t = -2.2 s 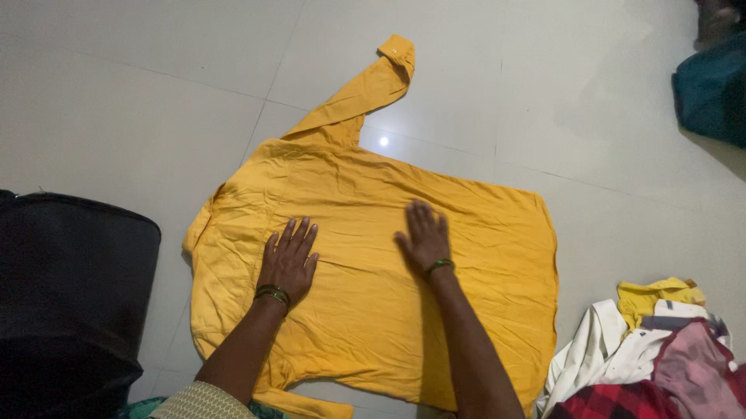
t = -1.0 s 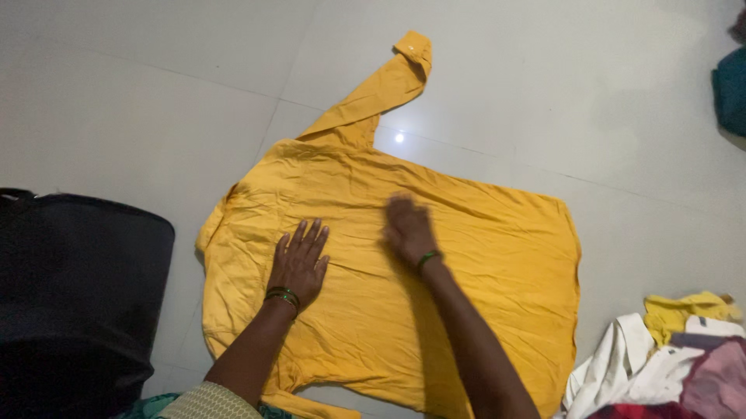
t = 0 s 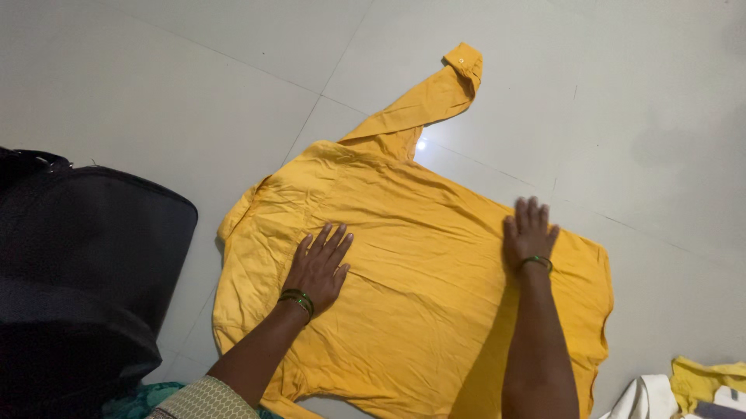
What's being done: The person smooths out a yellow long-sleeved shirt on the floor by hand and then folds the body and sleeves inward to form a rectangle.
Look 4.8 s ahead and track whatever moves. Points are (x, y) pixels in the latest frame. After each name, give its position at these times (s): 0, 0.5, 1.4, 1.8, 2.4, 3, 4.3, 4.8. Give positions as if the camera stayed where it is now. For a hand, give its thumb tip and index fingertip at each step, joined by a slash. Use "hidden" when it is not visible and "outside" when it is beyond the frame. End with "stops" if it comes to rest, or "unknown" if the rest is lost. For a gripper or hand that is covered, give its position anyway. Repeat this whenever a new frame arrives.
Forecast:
yellow long-sleeved shirt: (402, 282) (398, 281) (404, 285) (398, 279) (398, 282) (394, 281) (417, 274) (414, 281)
right hand: (509, 218)/(522, 198) (590, 261)/(619, 265) (363, 219)/(361, 195) (347, 204)/(341, 178) (337, 225)/(329, 201) (334, 216)/(329, 189) (343, 227)/(346, 196) (352, 252)/(360, 222)

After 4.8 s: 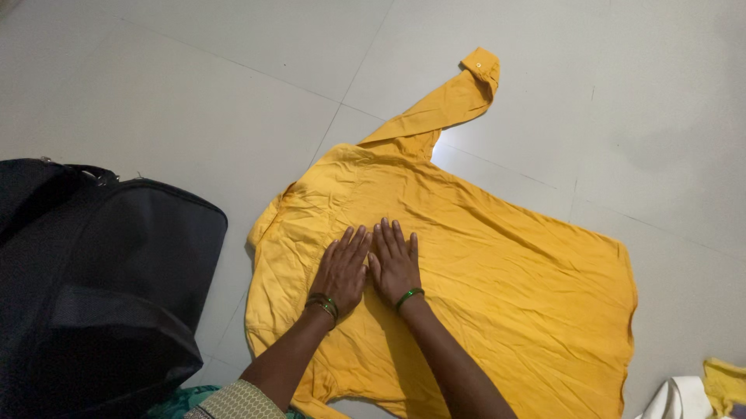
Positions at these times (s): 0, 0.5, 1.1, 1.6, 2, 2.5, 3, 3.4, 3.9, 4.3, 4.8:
left hand: (364, 267)/(368, 232) (361, 269)/(369, 236) (357, 267)/(367, 235) (377, 224)/(364, 194) (361, 190)/(339, 160) (363, 198)/(349, 166) (349, 250)/(345, 214) (327, 235)/(323, 200) (317, 279)/(321, 240) (331, 290)/(330, 247) (311, 282)/(308, 244)

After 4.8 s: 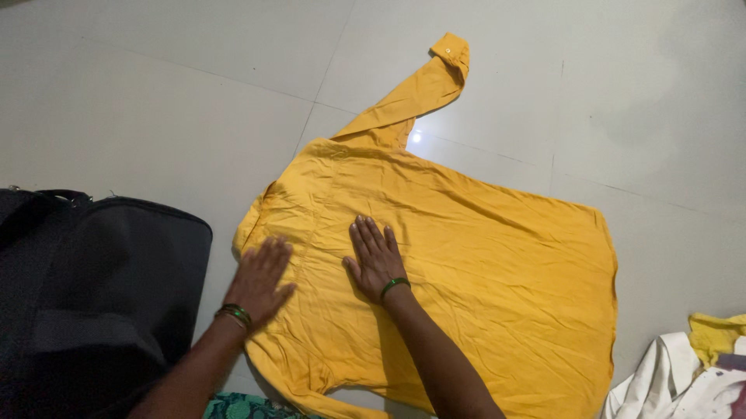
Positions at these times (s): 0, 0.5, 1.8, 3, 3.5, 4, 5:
left hand: (294, 283)/(288, 246) (299, 276)/(289, 238) (329, 277)/(327, 243) stops
right hand: (346, 258)/(354, 224) (344, 258)/(354, 225) (350, 276)/(367, 239) (587, 326)/(625, 318) (544, 310)/(572, 292) (427, 266)/(436, 237) (467, 199)/(479, 181)

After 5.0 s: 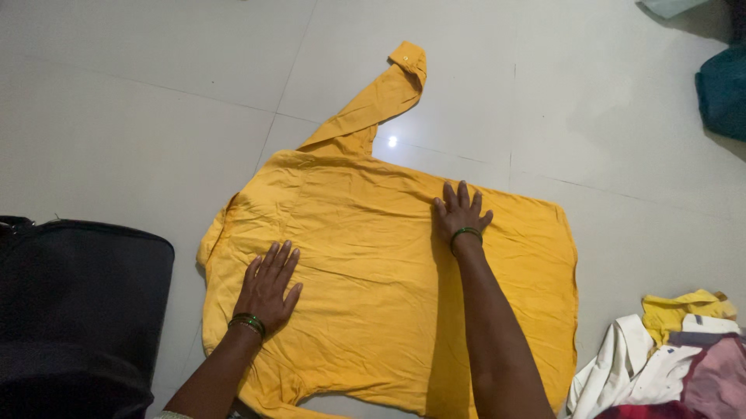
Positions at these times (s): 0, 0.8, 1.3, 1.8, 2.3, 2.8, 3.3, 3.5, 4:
left hand: (299, 285)/(295, 249) (300, 284)/(296, 249) (329, 310)/(334, 300) (407, 411)/(405, 404) (409, 407)/(412, 397) (410, 409)/(401, 408) (406, 394)/(409, 384) (404, 399)/(406, 395) (386, 385)/(394, 373)
right hand: (437, 201)/(448, 183) (470, 237)/(482, 217) (478, 223)/(481, 214) (462, 180)/(461, 182) (458, 174)/(459, 171) (460, 173)/(460, 172) (409, 243)/(409, 216) (497, 228)/(513, 210) (511, 308)/(532, 288)

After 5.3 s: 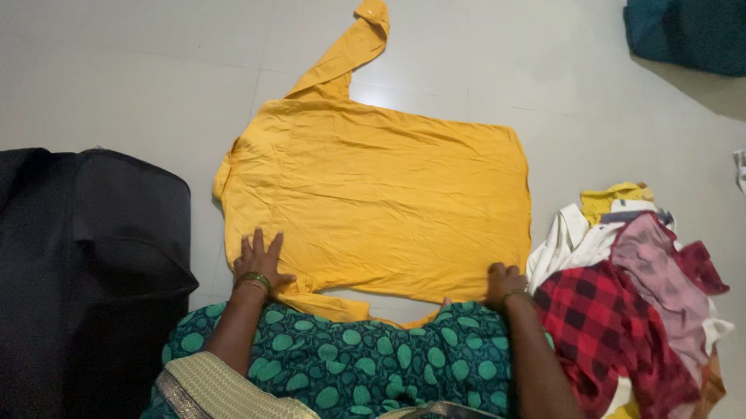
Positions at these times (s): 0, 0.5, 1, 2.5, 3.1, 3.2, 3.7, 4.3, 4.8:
yellow long-sleeved shirt: (368, 200) (370, 198) (374, 194) (369, 159) (376, 168) (376, 169) (373, 175) (363, 185) (371, 193)
left hand: (292, 281)/(280, 233) (317, 309)/(321, 293) (314, 260)/(313, 255) (260, 212)/(250, 201) (249, 218)/(234, 204) (250, 216)/(238, 202) (237, 211)/(234, 208) (313, 214)/(301, 205) (344, 208)/(343, 191)
right hand: (478, 301)/(492, 269) (466, 286)/(469, 278) (472, 266)/(474, 259) (510, 202)/(523, 202) (511, 219)/(515, 221) (508, 224)/(511, 225) (514, 234)/(515, 236) (505, 212)/(513, 206) (496, 202)/(505, 210)

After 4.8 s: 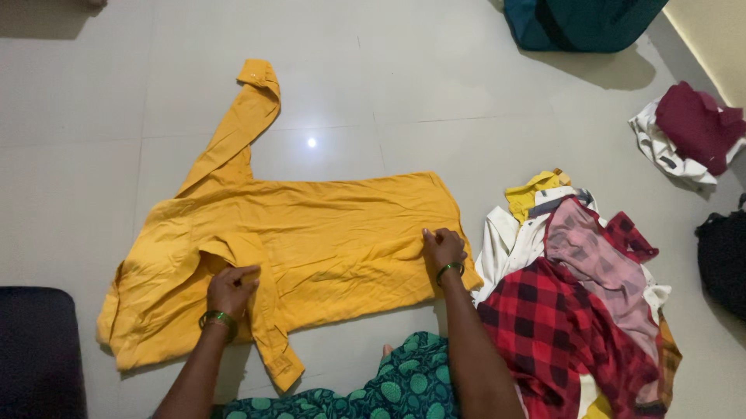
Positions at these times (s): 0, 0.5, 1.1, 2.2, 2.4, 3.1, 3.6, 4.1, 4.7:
left hand: (257, 283)/(251, 263) (212, 277)/(206, 248) (195, 279)/(184, 253) (209, 228)/(158, 206) (232, 274)/(205, 242) (238, 304)/(228, 277) (329, 273)/(327, 251) (400, 241)/(403, 226) (421, 235)/(425, 229)
right hand: (424, 233)/(435, 238) (425, 236)/(434, 248) (439, 241)/(440, 242) (430, 242)/(432, 244) (428, 243)/(432, 246) (452, 225)/(448, 223) (457, 260)/(461, 253) (457, 281)/(465, 273) (461, 279)/(466, 264)

